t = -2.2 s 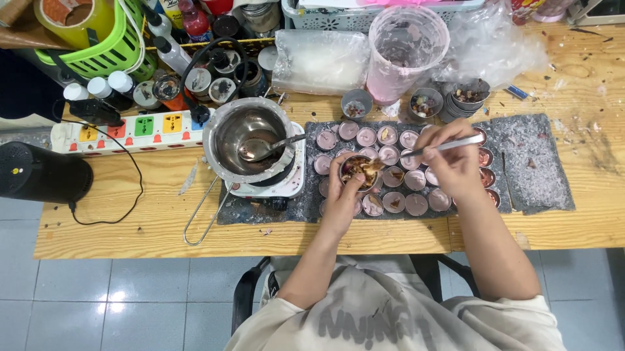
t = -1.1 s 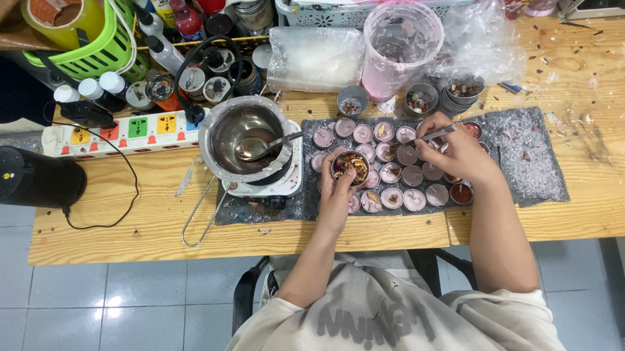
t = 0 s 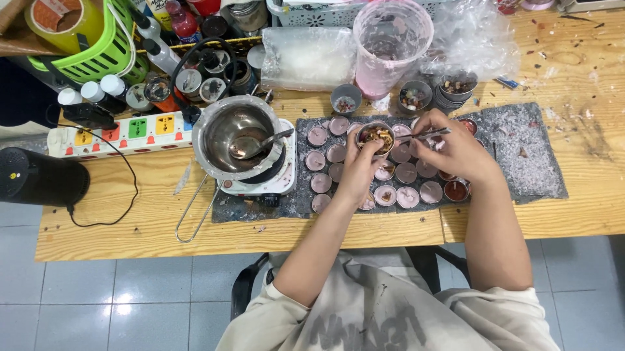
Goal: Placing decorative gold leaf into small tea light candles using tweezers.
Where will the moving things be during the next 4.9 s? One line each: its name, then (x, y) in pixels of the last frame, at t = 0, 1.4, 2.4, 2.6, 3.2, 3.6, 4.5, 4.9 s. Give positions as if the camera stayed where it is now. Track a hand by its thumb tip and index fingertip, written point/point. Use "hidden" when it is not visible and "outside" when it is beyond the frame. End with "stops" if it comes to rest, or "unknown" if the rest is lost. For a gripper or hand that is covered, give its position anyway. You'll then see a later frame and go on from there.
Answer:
small metal cup of gold flakes and petals: (375, 139) (355, 144) (375, 162) (376, 166) stops
metal tweezers: (423, 135) (424, 144) (426, 153) (421, 165) (464, 153) (538, 152) (498, 132) (500, 130)
left hand: (377, 141)/(371, 126) (350, 143)/(349, 131) (354, 145)/(375, 144) (355, 145)/(379, 150) (354, 146)/(381, 151) (357, 146)/(381, 152) stops
right hand: (416, 147)/(418, 132) (413, 155)/(416, 147) (410, 154)/(421, 147) (402, 173)/(406, 161) (450, 157)/(459, 148) (526, 144)/(543, 145) (490, 134)/(497, 129) (488, 131)/(496, 127)

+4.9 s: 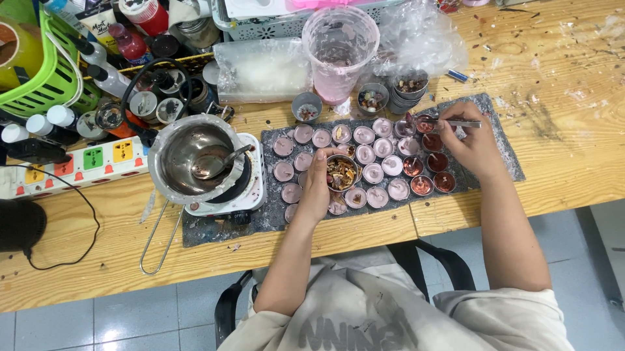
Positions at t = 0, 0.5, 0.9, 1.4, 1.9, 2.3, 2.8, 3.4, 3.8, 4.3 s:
small metal cup of gold flakes and petals: (340, 173) (339, 173) (339, 174) (341, 174) (342, 173) (342, 173) (343, 173) (353, 173) (348, 166) (343, 163)
metal tweezers: (449, 122) (463, 124) (471, 151) (472, 174) (466, 195) (473, 198) (467, 197) (419, 190) (390, 191) (376, 189)
left hand: (319, 153)/(342, 155) (319, 151)/(342, 155) (319, 153)/(343, 156) (320, 153)/(344, 155) (320, 152)/(344, 156) (321, 152)/(344, 155) (322, 152)/(346, 155) (336, 158)/(354, 157) (332, 155)/(346, 152) (328, 154)/(339, 146)
right hand: (439, 124)/(445, 119) (452, 125)/(460, 120) (458, 153)/(463, 149) (457, 173)/(466, 169) (456, 197)/(460, 194) (460, 199)/(464, 194) (457, 199)/(461, 195) (412, 194)/(420, 187) (382, 194)/(383, 184) (371, 191)/(372, 183)

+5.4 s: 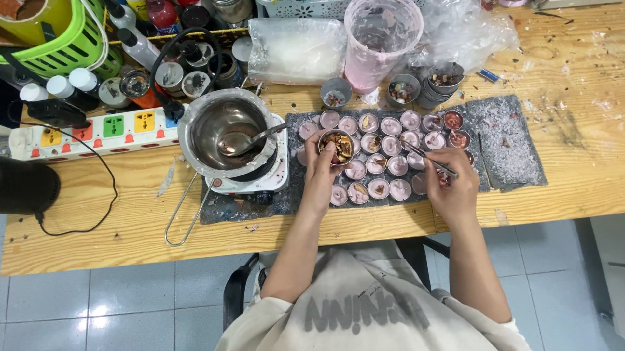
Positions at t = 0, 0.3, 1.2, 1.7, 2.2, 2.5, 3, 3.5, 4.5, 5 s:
small metal cup of gold flakes and petals: (337, 148) (336, 148) (339, 149) (339, 149) (345, 152) stops
metal tweezers: (428, 158) (439, 161) (431, 154) (424, 155) (449, 159) (404, 166) (406, 163) (402, 165) (465, 147) (447, 136)
left hand: (328, 145)/(328, 133) (329, 145)/(328, 133) (330, 145)/(331, 134) (331, 144)/(332, 134) (326, 144)/(339, 137) stops
right hand: (427, 161)/(432, 156) (435, 161)/(439, 158) (430, 159)/(431, 152) (426, 160)/(425, 152) (450, 156)/(453, 153) (398, 165)/(405, 160) (403, 162)/(416, 154) (394, 166)/(406, 158) (460, 148)/(470, 140) (440, 141)/(447, 131)

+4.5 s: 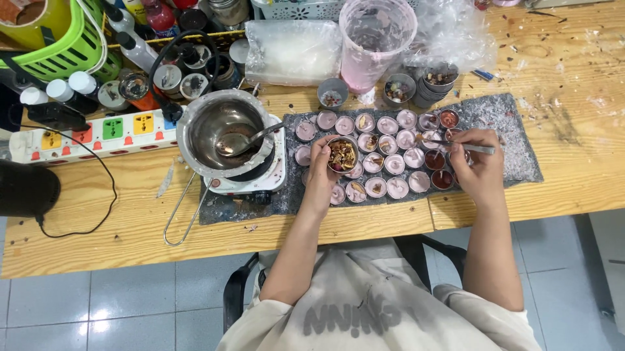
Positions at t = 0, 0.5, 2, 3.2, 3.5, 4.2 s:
metal tweezers: (459, 145) (440, 134) (438, 134) (406, 159) (480, 154) (469, 158)
left hand: (324, 147)/(337, 140) (323, 148)/(336, 140) (324, 148)/(337, 139) (342, 155)/(338, 141) stops
right hand: (454, 146)/(463, 139) (434, 139)/(440, 130) (433, 139)/(439, 129) (404, 164)/(402, 155) (476, 155)/(474, 149) (464, 162)/(464, 153)

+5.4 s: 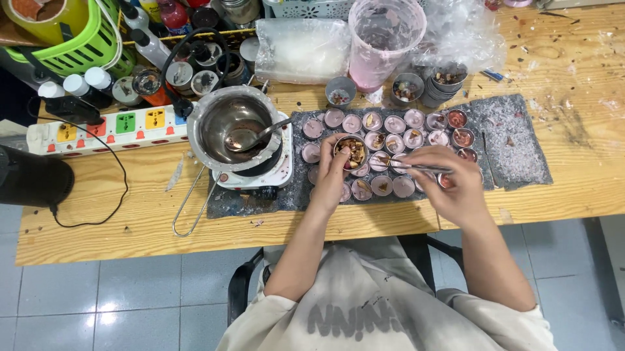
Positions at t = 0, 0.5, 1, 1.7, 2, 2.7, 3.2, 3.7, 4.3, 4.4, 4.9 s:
metal tweezers: (415, 167) (414, 164) (497, 192) (472, 198) (473, 196) (471, 195) (471, 192) (468, 193) (468, 195) (467, 197) (434, 184)
right hand: (411, 169)/(410, 160) (409, 170)/(410, 163) (482, 189)/(484, 186) (466, 203)/(466, 191) (470, 200)/(471, 189) (465, 198)/(465, 187) (465, 195)/(465, 184) (462, 198)/(463, 188) (460, 198)/(461, 187) (459, 201)/(459, 189) (431, 186)/(431, 178)

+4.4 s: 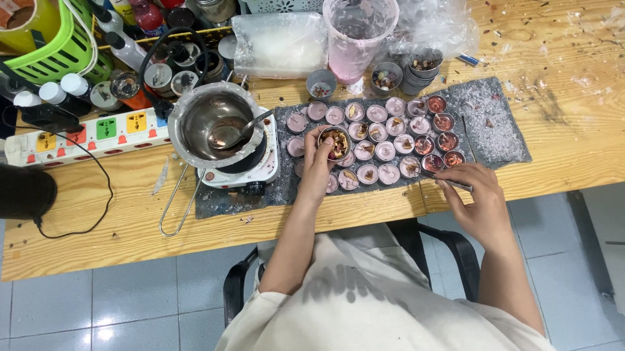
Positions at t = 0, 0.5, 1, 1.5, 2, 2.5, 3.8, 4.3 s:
small metal cup of gold flakes and petals: (334, 144) (337, 147) (336, 146) (330, 145) (316, 139) (318, 140) stops
metal tweezers: (448, 181) (415, 170) (373, 167) (410, 148) (378, 126) (374, 126) (382, 128) (366, 135)
left hand: (328, 140)/(329, 130) (326, 140)/(332, 132) (329, 142)/(332, 130) (320, 140)/(324, 130) (302, 139)/(304, 127) (305, 139)/(307, 127) (303, 138)/(308, 126) (305, 139)/(314, 127)
right hand: (440, 186)/(439, 174) (412, 172)/(411, 164) (372, 173)/(368, 163) (405, 152)/(406, 147) (382, 130)/(380, 120) (380, 129)/(377, 119) (378, 134)/(379, 127) (364, 141)/(362, 134)

